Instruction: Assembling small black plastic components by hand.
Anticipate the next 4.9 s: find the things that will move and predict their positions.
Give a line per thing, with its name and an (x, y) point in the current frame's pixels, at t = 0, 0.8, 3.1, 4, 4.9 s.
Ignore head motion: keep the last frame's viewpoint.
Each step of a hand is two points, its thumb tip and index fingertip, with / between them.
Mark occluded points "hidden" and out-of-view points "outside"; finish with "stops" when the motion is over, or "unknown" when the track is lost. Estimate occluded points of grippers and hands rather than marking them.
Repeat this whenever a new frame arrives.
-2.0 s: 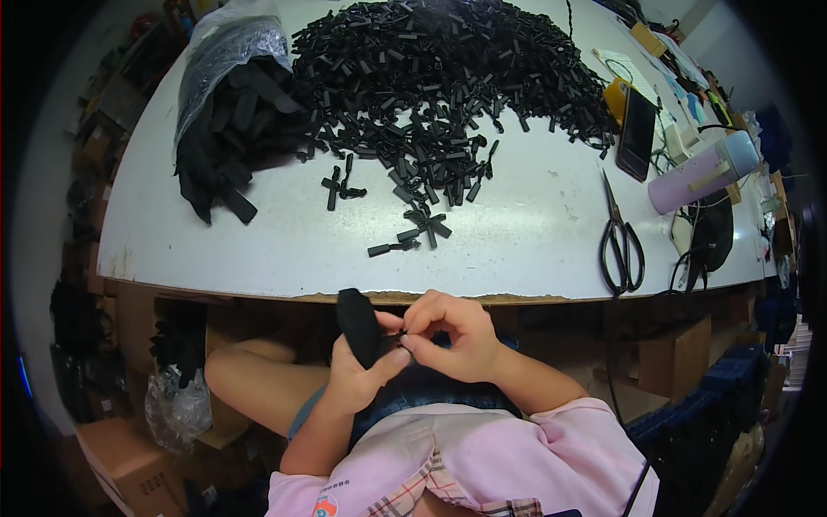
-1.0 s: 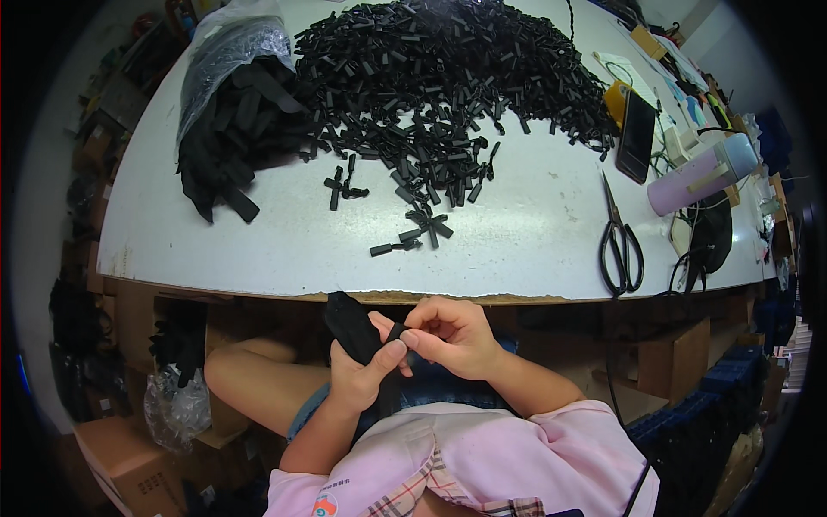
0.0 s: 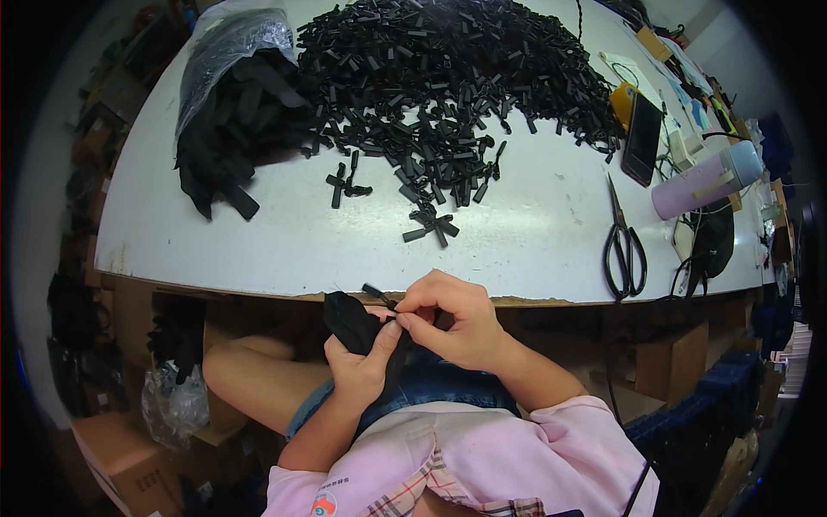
black zipper slider with pull tab: (417, 233) (417, 233) (417, 233) hidden (411, 300)
left hand: (395, 322)/(390, 315) (389, 329)/(381, 311) (399, 340)/(397, 327) (373, 319)/(378, 313) (407, 324)/(406, 318)
right hand: (408, 318)/(405, 309) (403, 326)/(402, 322) (399, 336)/(394, 313) (428, 230)/(439, 224) (425, 322)/(420, 314)

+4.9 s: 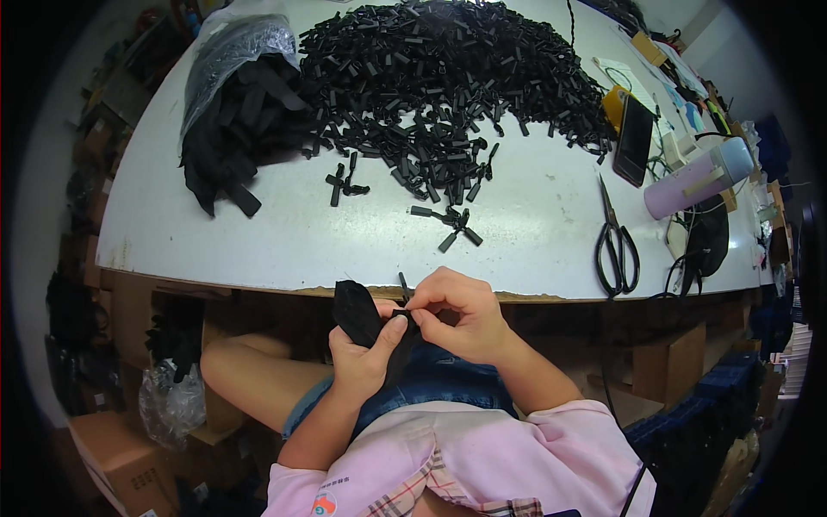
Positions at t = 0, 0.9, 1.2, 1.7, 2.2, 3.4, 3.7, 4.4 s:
bundle of black zipper strips: (358, 314) (342, 322) (348, 327) (346, 331) (348, 325) (346, 318) (351, 308) (364, 325)
black zipper slider with pull tab: (404, 292) (396, 317) hidden hidden hidden hidden hidden hidden
black zipper slider with pull tab: (469, 233) (469, 233) (469, 233) (469, 233) (469, 233) (469, 233) (468, 224) (409, 328)
left hand: (401, 318)/(400, 312) (391, 329)/(385, 313) (395, 335)/(395, 319) (393, 331)/(390, 315) (386, 328)/(384, 326) (387, 326)/(387, 321) (386, 317)/(385, 311) (404, 335)/(400, 327)
right hand: (419, 316)/(413, 308) (407, 325)/(406, 321) (407, 332)/(409, 330) (402, 331)/(405, 328) (400, 345)/(407, 336) (420, 286)/(420, 275) (463, 224)/(459, 211) (424, 321)/(416, 315)

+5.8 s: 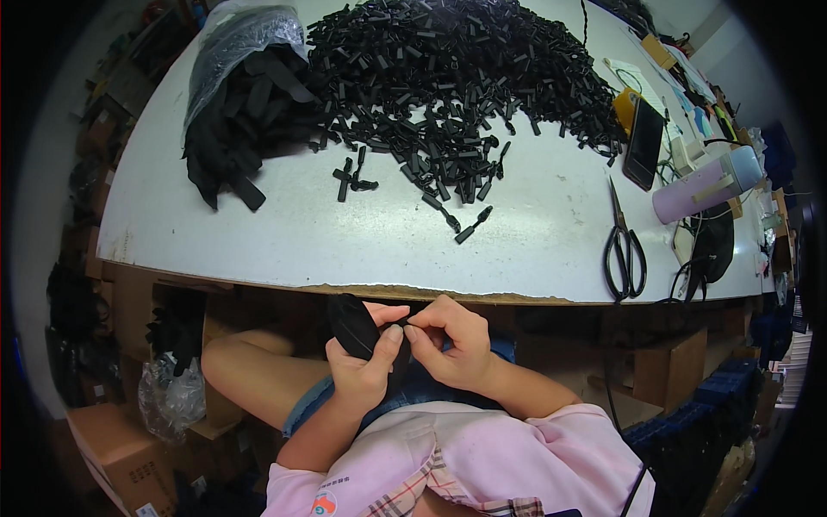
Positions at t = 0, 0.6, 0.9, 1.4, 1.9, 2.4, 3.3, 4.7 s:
bundle of black zipper strips: (353, 327) (349, 321) (353, 332) (365, 330) (340, 342) (371, 323) (356, 362) (357, 321)
black zipper slider with pull tab: (441, 212) (441, 212) (441, 212) (441, 212) (441, 212) (441, 212) (441, 212) (404, 307)
left hand: (398, 330)/(401, 315) (396, 333)/(396, 324) (397, 333)/(393, 326) (410, 337)/(407, 331) (391, 337)/(385, 333) (411, 348)/(406, 323) (413, 347)/(405, 340) (402, 328)/(394, 318)
right hand: (412, 328)/(416, 325) (410, 338)/(413, 327) (412, 341)/(413, 326) (414, 335)/(414, 319) (410, 354)/(399, 335) (413, 342)/(412, 329) (417, 341)/(414, 338) (419, 327)/(406, 314)

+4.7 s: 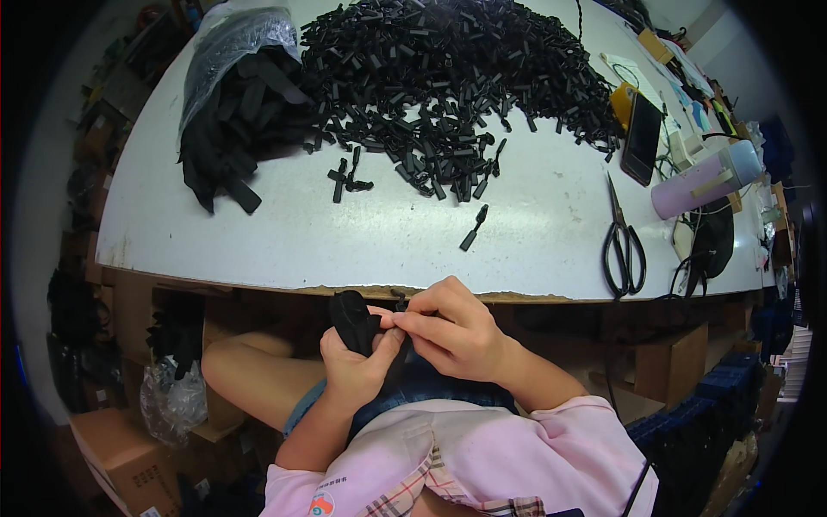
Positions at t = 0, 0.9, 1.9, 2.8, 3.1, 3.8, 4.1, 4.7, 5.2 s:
bundle of black zipper strips: (354, 323) (348, 325) (350, 328) (355, 339) (335, 312) (372, 321) (363, 315) (386, 320) (377, 318)
black zipper slider with pull tab: (399, 309) (402, 324) (402, 323) (410, 336) hidden hidden hidden hidden hidden
left hand: (399, 329)/(390, 319) (396, 333)/(396, 318) (396, 331)/(397, 315) (398, 334)/(394, 328) (371, 316)/(375, 315) (402, 344)/(402, 331) (385, 323)/(400, 329) (404, 332)/(410, 345) (410, 338)/(411, 332)
right hand: (416, 327)/(401, 316) (412, 333)/(417, 332) (411, 332)/(413, 329) (410, 342)/(412, 329) (402, 354)/(400, 337) (406, 335)/(398, 327) (391, 261)/(402, 202) (415, 331)/(413, 301) (418, 339)/(419, 325)

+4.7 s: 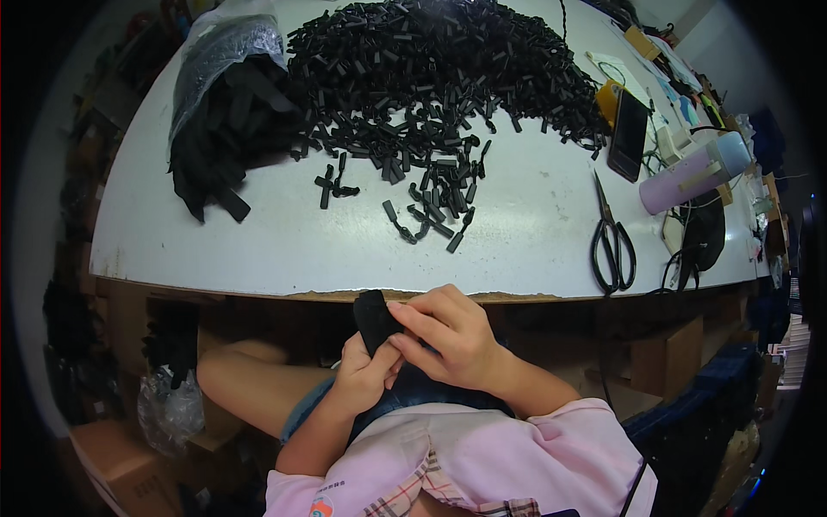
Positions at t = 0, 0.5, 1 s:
bundle of black zipper strips: (376, 323) (368, 322) (352, 359)
left hand: (395, 334)/(401, 347) (400, 340)/(401, 335) (391, 345)/(384, 333)
right hand: (405, 333)/(401, 304) (408, 341)/(409, 328) (396, 321)/(396, 327)

